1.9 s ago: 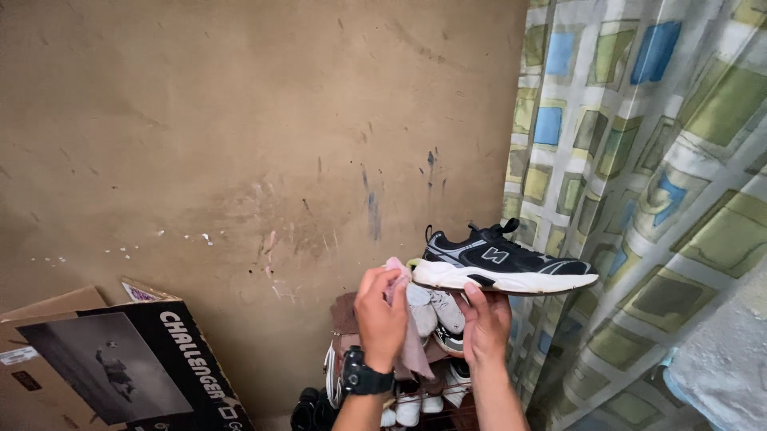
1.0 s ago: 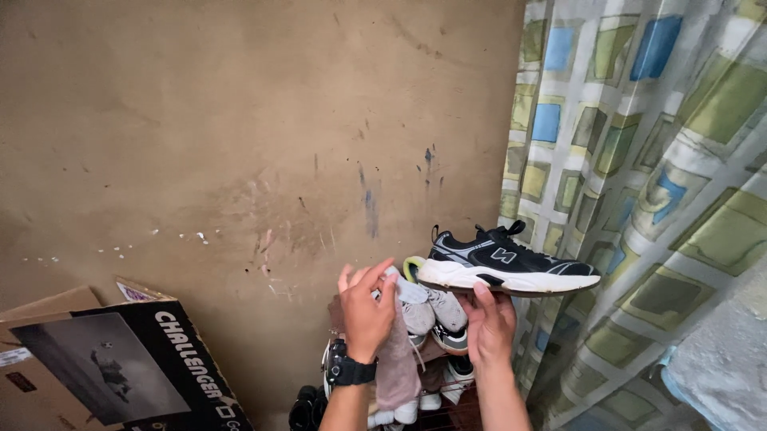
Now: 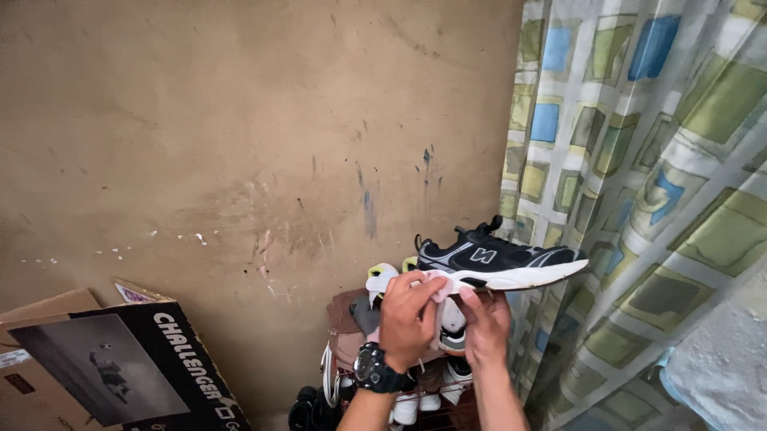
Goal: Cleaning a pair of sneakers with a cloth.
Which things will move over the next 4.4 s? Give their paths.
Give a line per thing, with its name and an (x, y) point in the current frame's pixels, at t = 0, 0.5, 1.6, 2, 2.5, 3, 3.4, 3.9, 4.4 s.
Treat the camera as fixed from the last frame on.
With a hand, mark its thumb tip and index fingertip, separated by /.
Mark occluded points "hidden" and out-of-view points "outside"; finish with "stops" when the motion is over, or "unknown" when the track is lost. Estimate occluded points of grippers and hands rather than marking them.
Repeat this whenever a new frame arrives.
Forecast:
black sneaker with white sole: (494, 263) (495, 264) (505, 268) (508, 271) (504, 270) (505, 266) (501, 267) (493, 265) (491, 262)
pink cloth: (439, 293) (436, 325) (436, 320) (428, 348) (439, 289) (414, 285) (428, 325) (442, 290) (428, 327)
left hand: (436, 302)/(446, 279) (427, 293)/(431, 272) (428, 305)/(440, 282) (426, 297)/(435, 273) (424, 295)/(436, 270) (406, 295)/(412, 270) (419, 303)/(435, 283) (436, 306)/(453, 287) (425, 307)/(443, 289)
right hand: (467, 295)/(478, 274) (473, 295)/(480, 273) (476, 298)/(487, 274) (469, 299)/(490, 274) (465, 299)/(485, 276) (492, 294)/(480, 277) (498, 295)/(483, 282) (500, 292)/(480, 279) (501, 289)/(485, 279)

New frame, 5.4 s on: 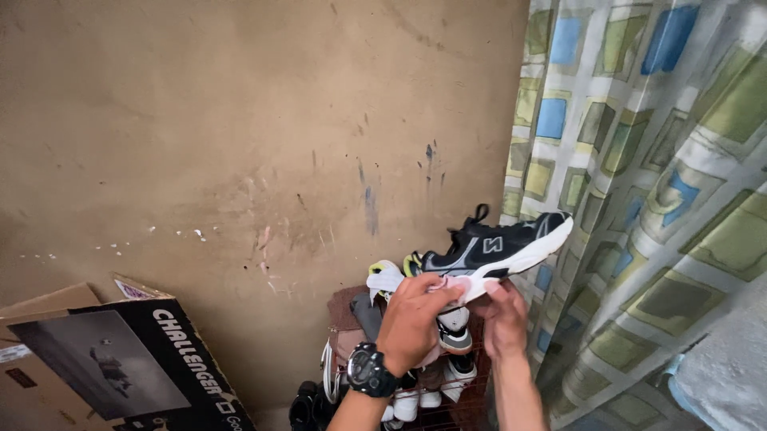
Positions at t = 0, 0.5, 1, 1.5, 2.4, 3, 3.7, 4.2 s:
black sneaker with white sole: (491, 257) (499, 254) (498, 253) (493, 260) (496, 274) stops
pink cloth: (454, 289) (426, 333) (427, 326) (421, 281) (424, 280) (410, 319) (412, 331) (417, 350)
left hand: (437, 310)/(459, 287) (419, 310)/(437, 287) (414, 307)/(425, 284) (420, 306)/(428, 283) (422, 305)/(429, 281) (412, 290)/(399, 270) (418, 294)/(416, 279) (420, 296)/(421, 279)
right hand: (497, 287)/(487, 275) (525, 276)/(503, 265) (516, 281)/(490, 264) (485, 290)/(472, 283) (471, 292)/(468, 270) (480, 297)/(465, 282) (483, 300)/(472, 285) (482, 299)/(469, 288)

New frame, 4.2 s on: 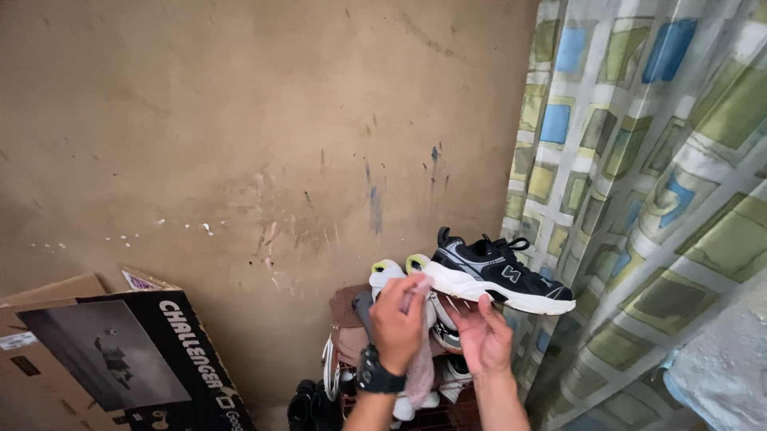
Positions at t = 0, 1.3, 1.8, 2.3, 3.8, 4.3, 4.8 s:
black sneaker with white sole: (497, 278) (502, 277) (504, 275) (510, 272) (480, 265) (475, 268) (475, 272)
pink cloth: (422, 347) (438, 290) (443, 289) (442, 343) (421, 331) (410, 334) (406, 354)
left hand: (425, 295)/(427, 278) (440, 297)/(442, 280) (440, 305)/(446, 281) (440, 301)/(448, 280) (417, 287)/(416, 268) (404, 280)/(408, 263) (400, 285)/(401, 271)
right hand: (484, 300)/(472, 290) (471, 297)/(470, 281) (473, 294)/(472, 280) (475, 291)/(475, 276) (501, 285)/(472, 275) (498, 280)/(467, 267) (498, 283)/(467, 270)

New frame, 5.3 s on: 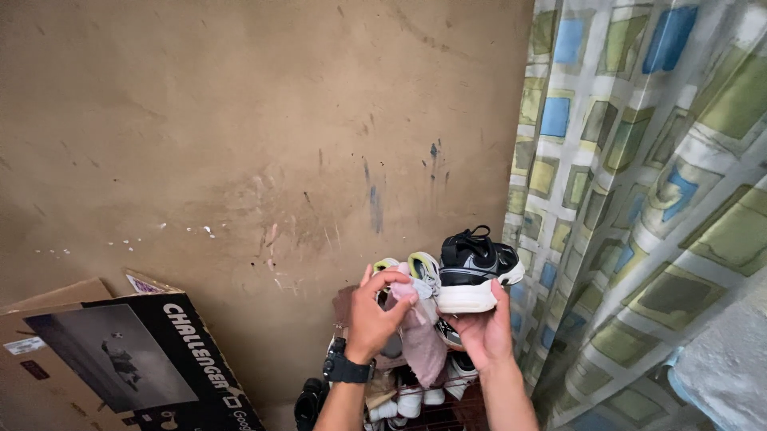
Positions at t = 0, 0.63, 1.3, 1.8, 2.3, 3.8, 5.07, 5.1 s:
black sneaker with white sole: (475, 272) (476, 270) (485, 265) (497, 263) (475, 274) (495, 262) (459, 276) (459, 277)
pink cloth: (419, 338) (435, 346) (434, 351) (436, 317) (438, 349) (433, 350) (440, 359) (440, 359)
left hand: (413, 300)/(408, 286) (439, 310)/(422, 285) (436, 306)/(437, 296) (451, 304)/(451, 297) (446, 310)/(446, 303) stops
right hand: (497, 283)/(468, 271) (489, 287)/(469, 277) (482, 293)/(469, 281) (474, 296)/(477, 277) (496, 291)/(474, 277) (477, 297)/(481, 281) (495, 291)/(468, 275) (495, 290)/(468, 275)

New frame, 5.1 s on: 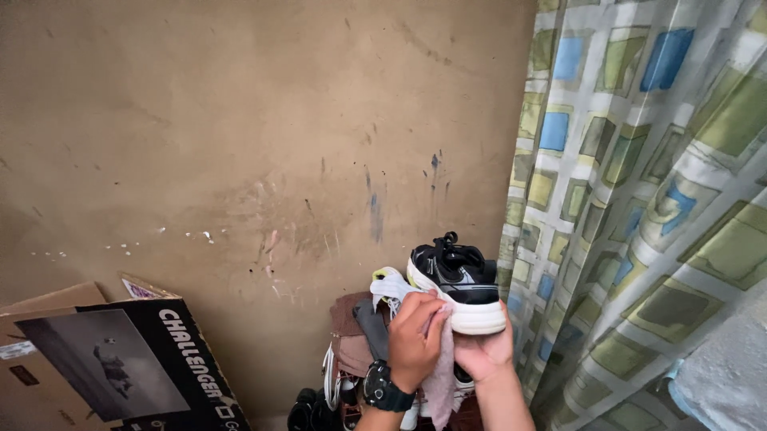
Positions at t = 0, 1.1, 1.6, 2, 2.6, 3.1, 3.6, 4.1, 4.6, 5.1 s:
black sneaker with white sole: (459, 285) (473, 280) (478, 275) (478, 274) (490, 271) (484, 265) (474, 267) (461, 276) stops
pink cloth: (442, 365) (444, 372) (436, 380) (438, 369) (437, 380) (443, 371) (450, 371) (448, 366) (446, 359) (439, 346)
left hand: (446, 314)/(448, 306) (455, 322)/(460, 315) (461, 318)/(466, 311) (450, 316)/(454, 310) (461, 317)/(467, 312) (453, 317)/(459, 309) (462, 317)/(467, 309) (458, 323)/(461, 317) (448, 321)/(453, 313) (435, 306)/(440, 301)
right hand: (495, 299)/(468, 284) (500, 297)/(478, 289) (499, 289)/(479, 285) (496, 290)/(478, 284) (495, 288)/(477, 286) (484, 286)/(466, 286) (487, 284)/(469, 281) (490, 283)/(471, 278) (493, 287)/(461, 275) (500, 290)/(458, 274)

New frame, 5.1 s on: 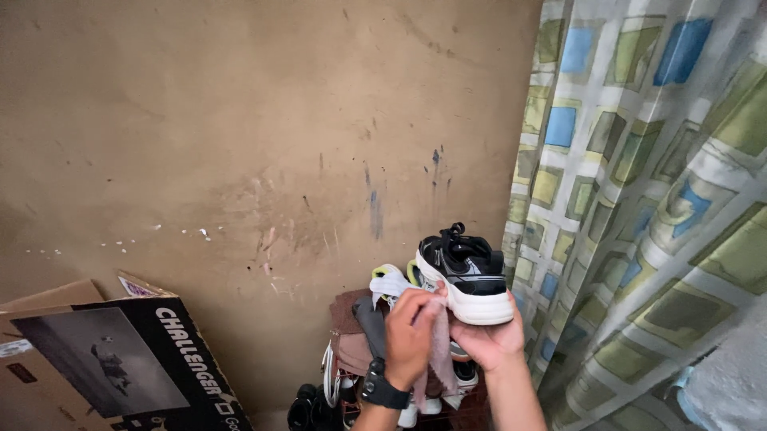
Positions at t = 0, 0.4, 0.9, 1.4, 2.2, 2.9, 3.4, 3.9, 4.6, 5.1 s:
black sneaker with white sole: (466, 277) (480, 274) (465, 273) (452, 266) (442, 268) (454, 266) (459, 266) (450, 268) (449, 268) (444, 266)
pink cloth: (440, 347) (433, 343) (437, 376) (434, 378) (430, 345) (413, 335) (427, 350) (431, 362) (434, 362) (429, 347)
left hand: (435, 306)/(441, 301) (415, 296)/(420, 289) (447, 307)/(453, 297) (447, 307)/(450, 295) (436, 318)/(415, 290) (417, 304)/(413, 293) (417, 301)/(413, 285) (430, 312)/(428, 289) (436, 309)/(442, 291) (430, 308)/(437, 290)
right hand: (502, 289)/(459, 272) (513, 284)/(475, 267) (505, 288)/(475, 272) (504, 290)/(475, 277) (485, 297)/(456, 289) (495, 299)/(456, 284) (496, 302)/(455, 284) (489, 300)/(458, 288) (490, 294)/(463, 287) (491, 294)/(463, 285)

